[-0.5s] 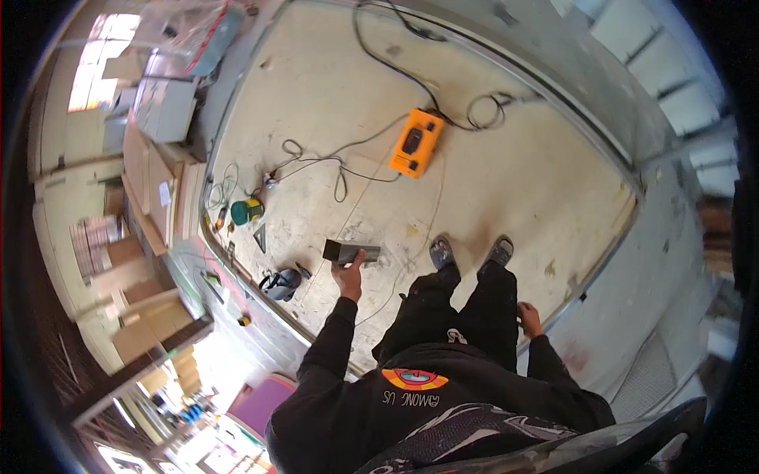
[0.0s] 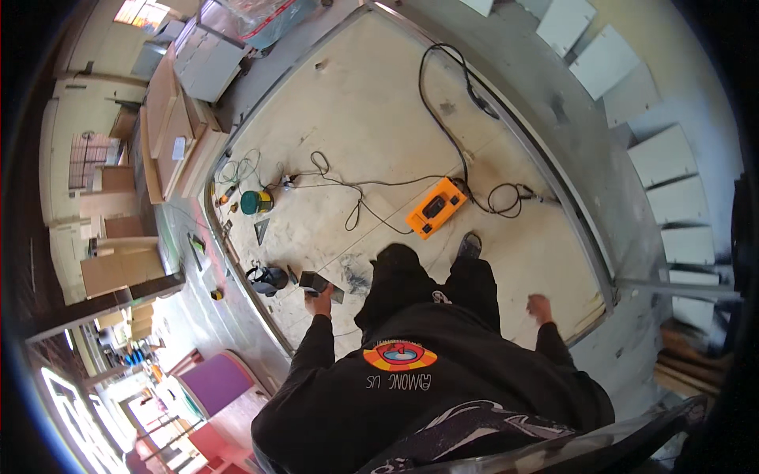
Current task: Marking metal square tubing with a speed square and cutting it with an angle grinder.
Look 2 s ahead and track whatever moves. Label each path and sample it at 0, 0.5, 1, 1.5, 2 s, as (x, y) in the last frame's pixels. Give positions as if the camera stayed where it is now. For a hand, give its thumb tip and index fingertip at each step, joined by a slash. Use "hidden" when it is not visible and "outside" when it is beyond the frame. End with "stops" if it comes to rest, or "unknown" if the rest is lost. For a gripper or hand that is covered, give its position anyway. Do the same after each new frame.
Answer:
short square metal tube: (321, 287) (325, 237) (287, 109) (264, 92) (267, 80)
left hand: (331, 283)/(316, 282) (328, 233)/(321, 234) (288, 108)/(290, 110) (263, 90)/(266, 90) (275, 78)/(275, 80)
right hand: (528, 298)/(527, 297) (507, 177)/(509, 179) (425, 116)/(436, 128) (387, 77)/(398, 88) (360, 65)/(369, 68)

